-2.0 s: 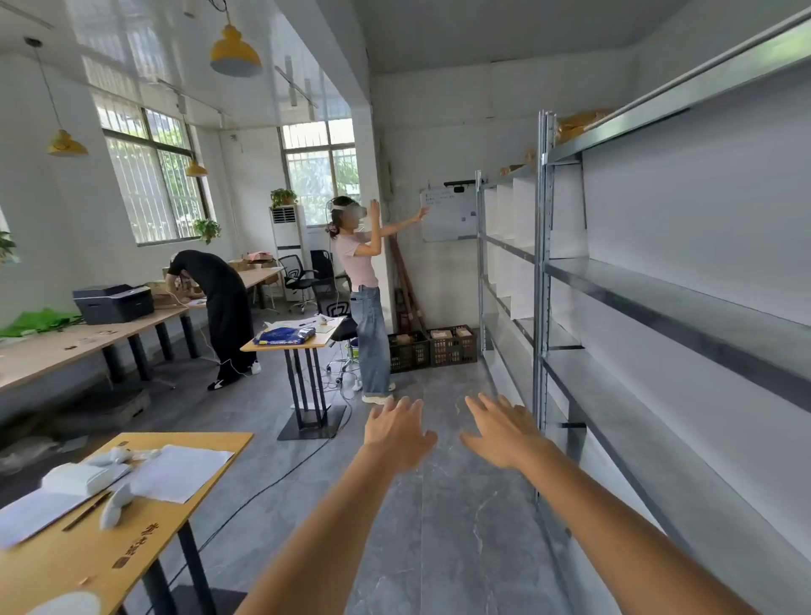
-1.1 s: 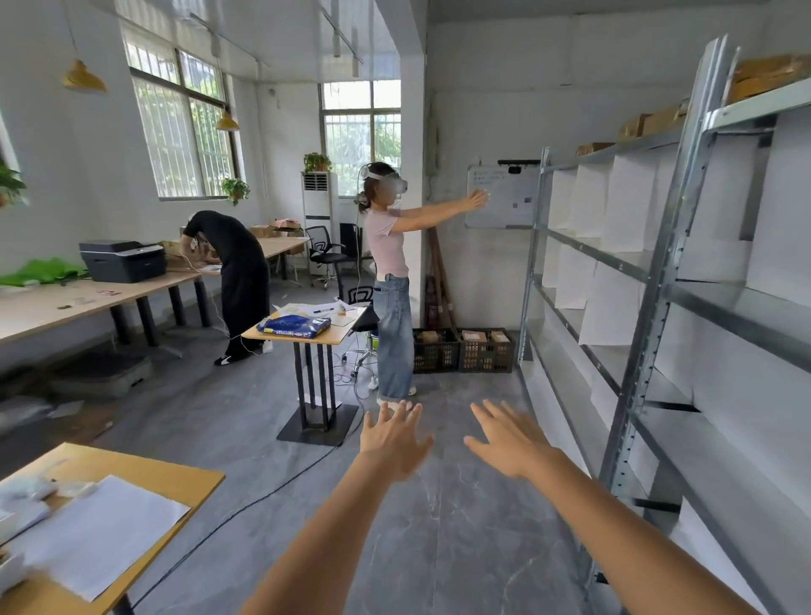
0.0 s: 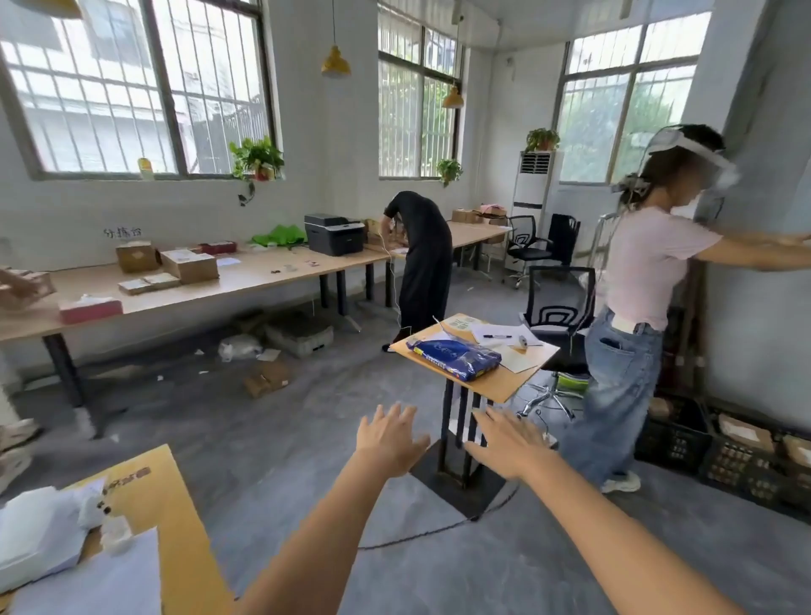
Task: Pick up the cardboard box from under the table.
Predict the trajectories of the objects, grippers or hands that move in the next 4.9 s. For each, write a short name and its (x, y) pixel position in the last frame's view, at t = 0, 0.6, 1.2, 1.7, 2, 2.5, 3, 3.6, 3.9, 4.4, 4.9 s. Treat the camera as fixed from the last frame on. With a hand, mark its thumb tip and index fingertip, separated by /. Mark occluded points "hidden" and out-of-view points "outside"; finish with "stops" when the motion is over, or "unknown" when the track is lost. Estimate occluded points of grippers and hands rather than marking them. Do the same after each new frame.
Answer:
narrow taped cardboard box: (257, 383) (257, 383) (257, 383) (257, 383) (257, 383) (257, 383) (257, 383) (256, 380) (256, 383) (253, 357) (260, 308)
left hand: (430, 431)/(414, 404) (346, 350)/(331, 344) (315, 303)/(304, 303) (295, 278)/(286, 277) (291, 268)/(281, 268) (264, 273)/(256, 274) (254, 317)/(247, 320) (256, 376)/(247, 379) (255, 380)/(249, 383) (253, 353)/(246, 356) (262, 297)/(250, 307)
right hand: (464, 439)/(475, 406) (367, 340)/(370, 325) (328, 299)/(328, 291) (306, 276)/(306, 271) (297, 270)/(297, 266) (270, 274)/(270, 271) (261, 316)/(262, 316) (259, 373)/(260, 374) (257, 379)/(263, 376) (258, 351)/(260, 354) (264, 301)/(270, 302)

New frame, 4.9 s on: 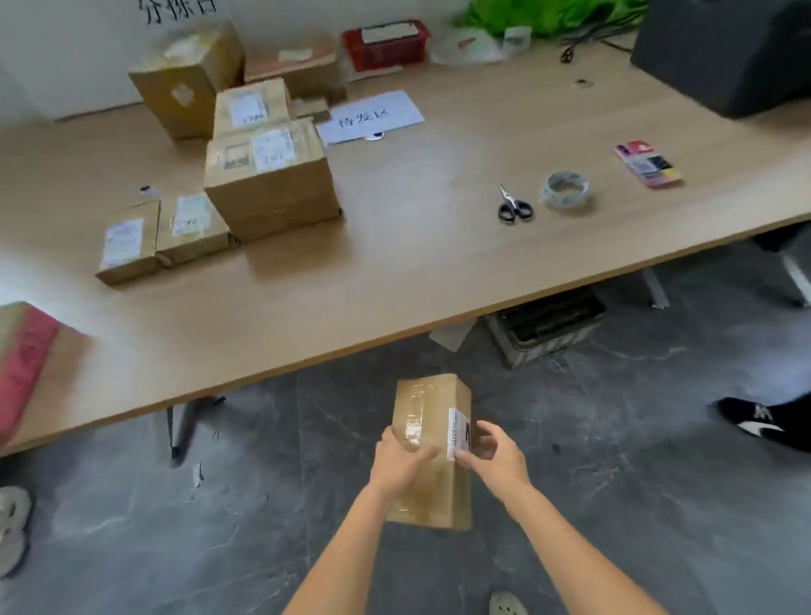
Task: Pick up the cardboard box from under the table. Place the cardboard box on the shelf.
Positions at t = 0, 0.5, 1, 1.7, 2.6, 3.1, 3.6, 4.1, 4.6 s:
narrow taped cardboard box: (432, 449) (598, 567) hidden hidden hidden hidden hidden hidden hidden
left hand: (447, 442)/(401, 429) (627, 563)/(584, 515) unknown
right hand: (453, 457)/(473, 427) (668, 567)/(616, 535) unknown

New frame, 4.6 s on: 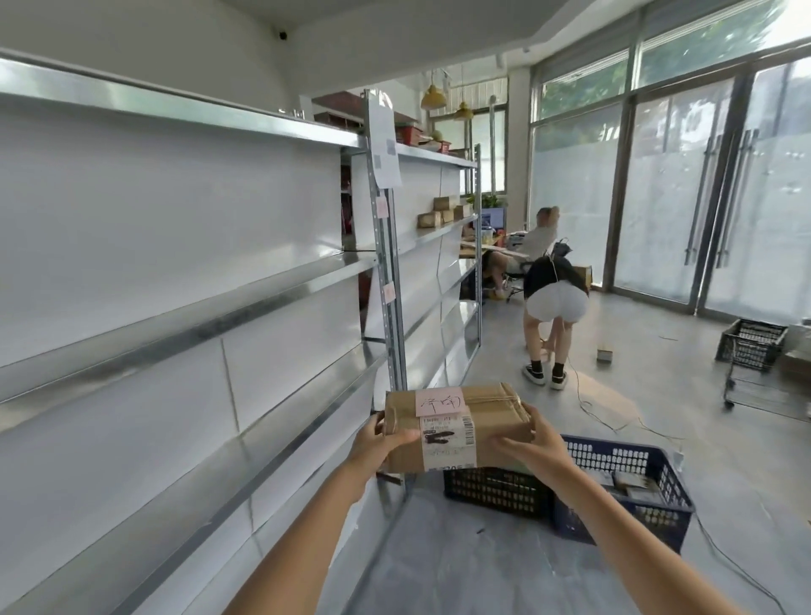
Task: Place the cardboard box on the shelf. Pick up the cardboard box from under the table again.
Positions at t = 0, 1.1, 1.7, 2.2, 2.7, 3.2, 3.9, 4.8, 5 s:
narrow taped cardboard box: (455, 429) (420, 253) (366, 239) (359, 240) (366, 237) (376, 236) hidden hidden hidden
left hand: (422, 430)/(404, 414) (402, 252)/(390, 252) (350, 254)/(334, 248) (339, 256)/(322, 252) (343, 256)/(319, 251) (340, 288)/(312, 280) (218, 589)/outside unknown
right hand: (490, 446)/(507, 406) (438, 259)/(442, 250) (376, 243)/(371, 235) (367, 250)/(361, 243) (372, 253)/(367, 240) (366, 277)/(353, 262) (232, 490)/(157, 473) unknown

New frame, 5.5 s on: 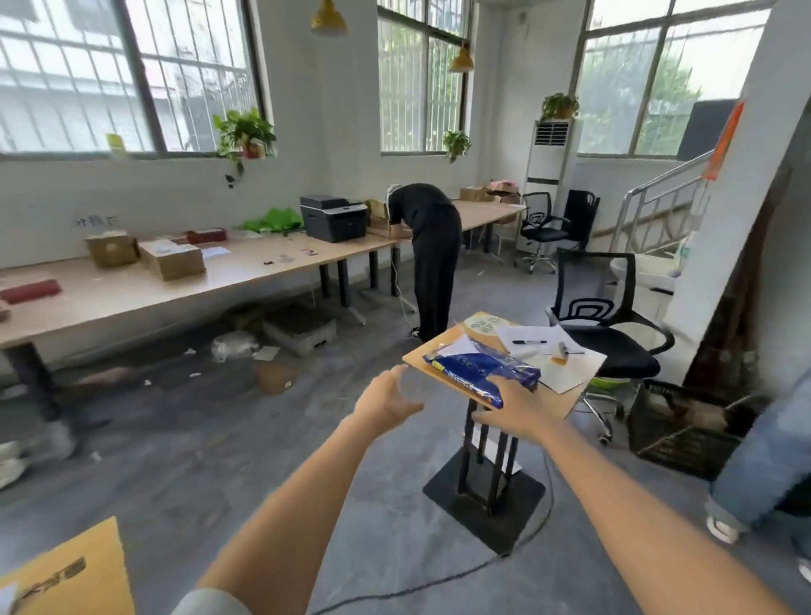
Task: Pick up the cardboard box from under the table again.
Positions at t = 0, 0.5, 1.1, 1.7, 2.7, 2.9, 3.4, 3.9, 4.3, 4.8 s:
wide cardboard box: (275, 375) (275, 375) (275, 375) (275, 375) (275, 375) (275, 375) (274, 374) (273, 360) (283, 313) (310, 266)
left hand: (420, 402)/(406, 365) (329, 334)/(313, 314) (288, 274)/(276, 263) (274, 251)/(261, 247) (256, 308)/(246, 310) (262, 336)/(252, 338) (272, 372)/(260, 376) (271, 357)/(259, 360) (280, 311)/(270, 312) (308, 261)/(302, 261)
right hand: (469, 416)/(484, 381) (366, 331)/(370, 310) (309, 274)/(313, 260) (287, 251)/(287, 242) (261, 303)/(261, 300) (266, 331)/(268, 327) (274, 371)/(278, 368) (272, 357)/(278, 355) (283, 309)/(289, 311) (323, 260)/(319, 266)

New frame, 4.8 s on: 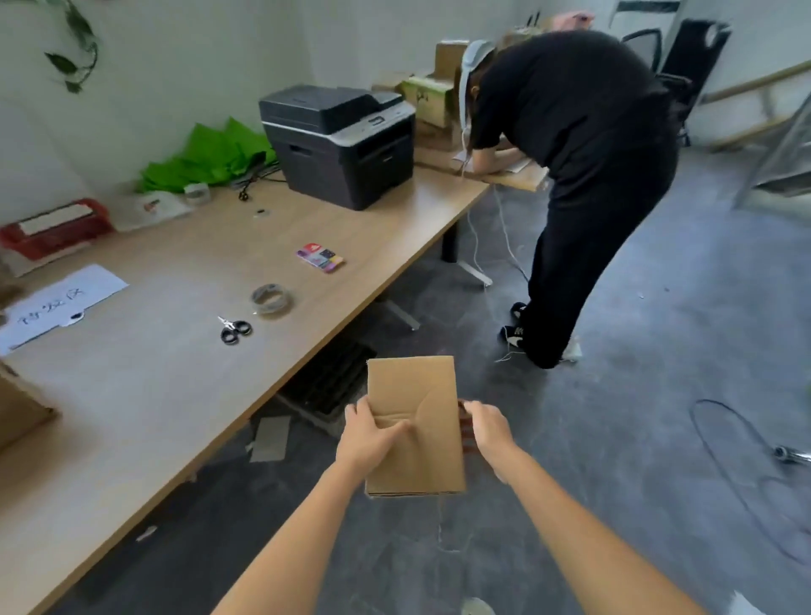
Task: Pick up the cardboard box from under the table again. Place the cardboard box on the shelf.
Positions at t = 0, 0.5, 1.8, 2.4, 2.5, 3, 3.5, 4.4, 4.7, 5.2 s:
wide cardboard box: (414, 425) (694, 476) hidden hidden hidden hidden hidden hidden hidden hidden
left hand: (409, 415)/(373, 395) (715, 465)/(682, 425) unknown
right hand: (465, 407)/(449, 424) outside unknown

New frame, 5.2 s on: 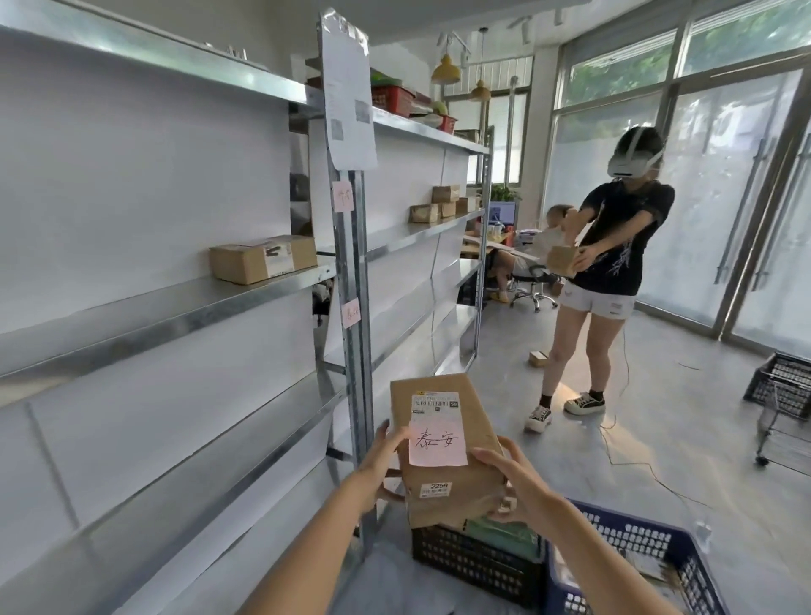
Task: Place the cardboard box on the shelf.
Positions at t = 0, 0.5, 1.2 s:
wide cardboard box: (447, 448) (378, 401) (316, 362)
left hand: (416, 423)/(402, 421) (333, 377)/(332, 398) (293, 371)/(288, 389)
right hand: (467, 452)/(481, 438) (399, 380)/(396, 380) (337, 361)/(331, 348)

